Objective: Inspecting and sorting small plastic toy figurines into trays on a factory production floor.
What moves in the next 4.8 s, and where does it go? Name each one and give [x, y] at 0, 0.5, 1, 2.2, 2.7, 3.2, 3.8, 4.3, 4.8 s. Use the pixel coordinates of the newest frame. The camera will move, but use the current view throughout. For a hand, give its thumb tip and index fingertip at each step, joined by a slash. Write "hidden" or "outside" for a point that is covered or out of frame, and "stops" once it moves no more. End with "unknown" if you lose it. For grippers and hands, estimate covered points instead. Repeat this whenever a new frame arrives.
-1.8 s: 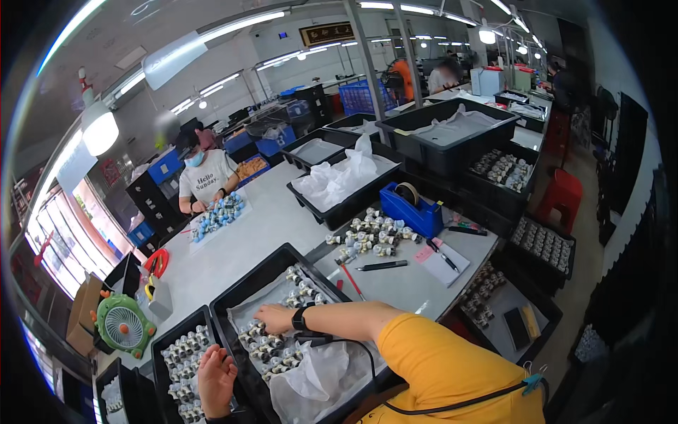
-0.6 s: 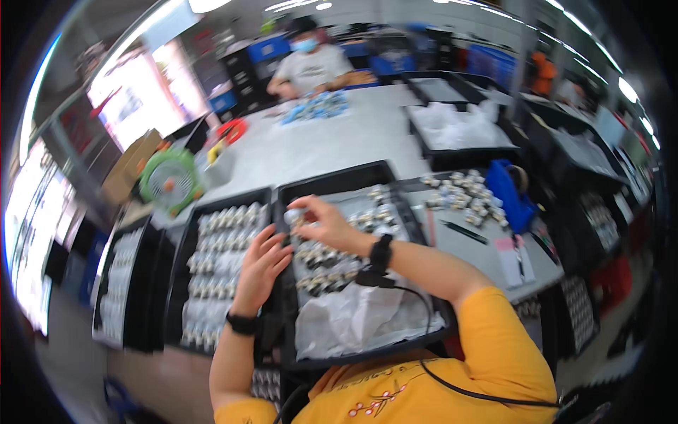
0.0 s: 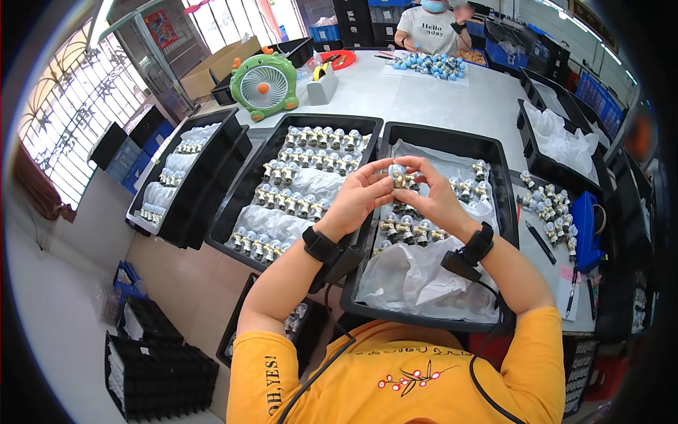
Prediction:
small blue-haired toy figurine: [398, 177] [398, 181] [398, 181] [395, 185] [399, 180] [404, 179] [402, 187] [403, 186] [367, 161]
left hand: [389, 179]/[394, 162] [391, 179]/[394, 162] [391, 180]/[394, 162] [405, 196]/[394, 167] [393, 185]/[393, 166] [386, 181]/[395, 167] [389, 179]/[411, 182] [390, 179]/[411, 180] [363, 154]/[363, 151]
right hand: [399, 197]/[399, 163] [399, 208]/[401, 163] [399, 207]/[403, 160] [399, 212]/[400, 167] [402, 212]/[405, 157] [403, 210]/[412, 153] [394, 220]/[408, 155] [396, 217]/[411, 152] [404, 201]/[417, 148]

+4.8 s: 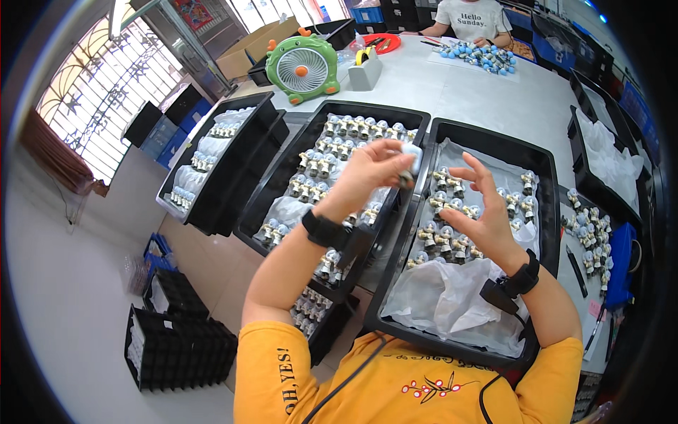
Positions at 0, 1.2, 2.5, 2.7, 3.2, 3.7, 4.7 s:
small blue-haired toy figurine: [409, 164] hidden [336, 168] stops
small blue-haired toy figurine: [499, 197] [499, 197] [453, 189] stops
left hand: [404, 155]/[405, 150] [399, 139]/[402, 134] [453, 197]/[448, 173] [451, 194]/[448, 175] [448, 191]/[447, 173] [446, 184]/[445, 169] [445, 187]/[438, 162]
right hand: [446, 214]/[466, 155] [494, 190]/[495, 172] [452, 213]/[454, 164] [443, 225]/[450, 161] [445, 221]/[451, 165] [446, 216]/[456, 163] [448, 213]/[458, 160]

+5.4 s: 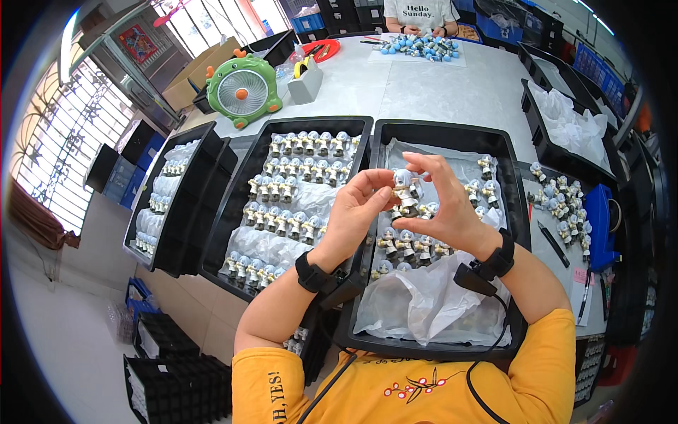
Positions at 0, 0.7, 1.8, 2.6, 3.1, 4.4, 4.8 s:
small blue-haired toy figurine: [405, 191] [405, 198] [319, 138] [284, 166] [299, 190] stops
small blue-haired toy figurine: [486, 166] [486, 166] hidden [486, 146] [409, 209] [373, 311] [353, 315]
left hand: [390, 189]/[393, 173] [387, 184]/[412, 176] [310, 133]/[325, 125] [314, 181]/[307, 170] [361, 136]/[365, 130] [317, 131]/[313, 125] [332, 133]/[329, 128]
right hand: [400, 224]/[408, 157] [395, 241]/[408, 154] [465, 169]/[472, 153] [486, 150]/[485, 137] [413, 190]/[398, 186] [356, 330]/[352, 325] [332, 327]/[332, 318]

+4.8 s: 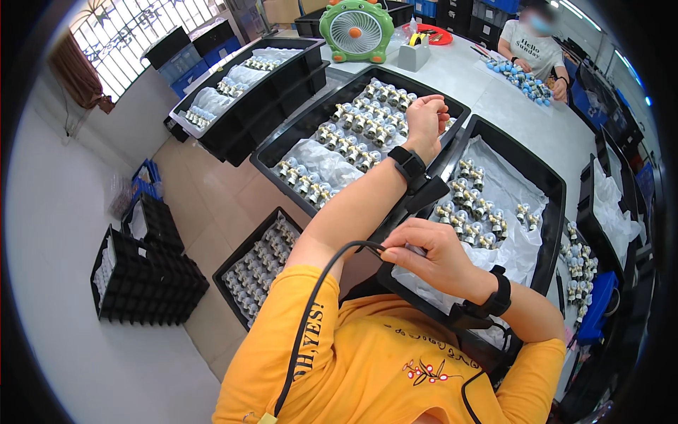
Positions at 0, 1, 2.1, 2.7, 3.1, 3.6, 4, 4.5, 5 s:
small blue-haired toy figurine: [415, 251] hidden hidden [518, 203] [517, 195] [509, 171] [425, 93] [404, 95] [438, 88]
left hand: [442, 102]/[441, 97] [433, 96]/[432, 91] [441, 106]/[441, 99] [512, 164]/[515, 164] [511, 195]/[513, 188] [504, 166]/[505, 166] [421, 89]/[426, 90] [403, 98]/[407, 99] [435, 85]/[441, 85]
right hand: [388, 256]/[389, 249] [365, 257]/[367, 248] [344, 250]/[342, 238] [525, 174]/[513, 173] [537, 178]/[515, 171] [534, 182]/[525, 156] [461, 199]/[451, 186] [442, 222]/[428, 222] [437, 235]/[426, 226]

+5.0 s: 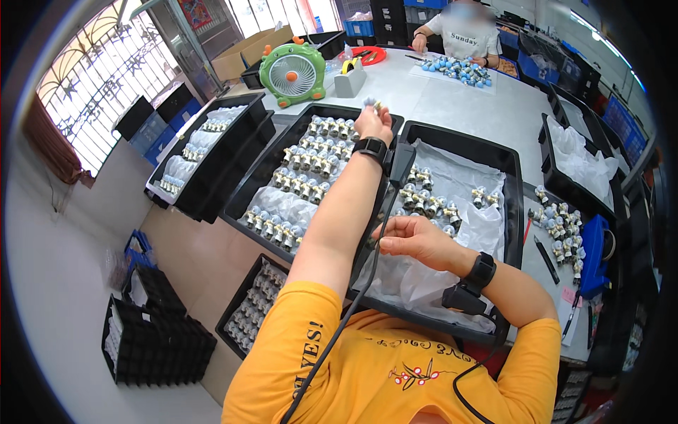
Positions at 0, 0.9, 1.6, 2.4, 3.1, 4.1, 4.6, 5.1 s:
small blue-haired toy figurine: [372, 107] [394, 125] [424, 172] stops
left hand: [368, 105]/[374, 103] [385, 123]/[399, 124] [419, 175]/[422, 163] [424, 187]/[423, 166] [422, 179]/[423, 157] [421, 182]/[422, 158] [419, 178]/[421, 159] [410, 165]/[421, 160]
right hand: [385, 240]/[375, 236] [419, 202]/[412, 200] [427, 189]/[434, 160] [420, 207]/[428, 156] [421, 206]/[435, 152] stops

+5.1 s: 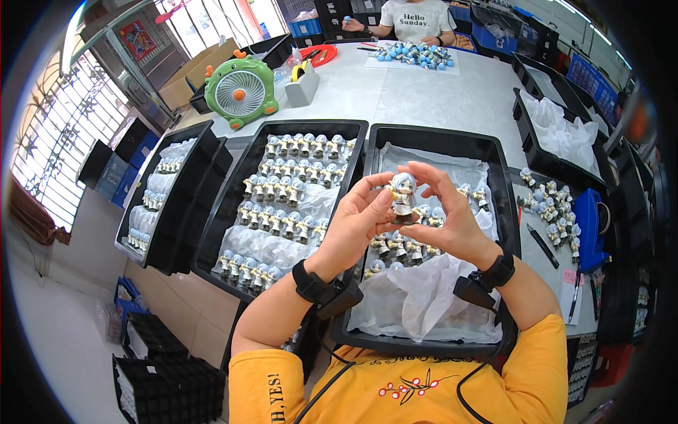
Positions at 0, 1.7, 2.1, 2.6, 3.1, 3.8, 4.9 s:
small blue-haired toy figurine: [402, 196] [403, 199] [386, 181] [304, 178] hidden hidden [315, 193]
left hand: [385, 190]/[396, 176] [384, 186]/[413, 184] [382, 184]/[388, 168] [313, 194]/[306, 187] [312, 192]/[308, 182] [319, 190]/[313, 182] [250, 171]/[254, 167]
right hand: [408, 231]/[414, 166] [401, 236]/[412, 164] [407, 229]/[414, 162] [417, 203]/[421, 156] [424, 193]/[424, 159] [426, 197]/[422, 182] [425, 198]/[424, 191]

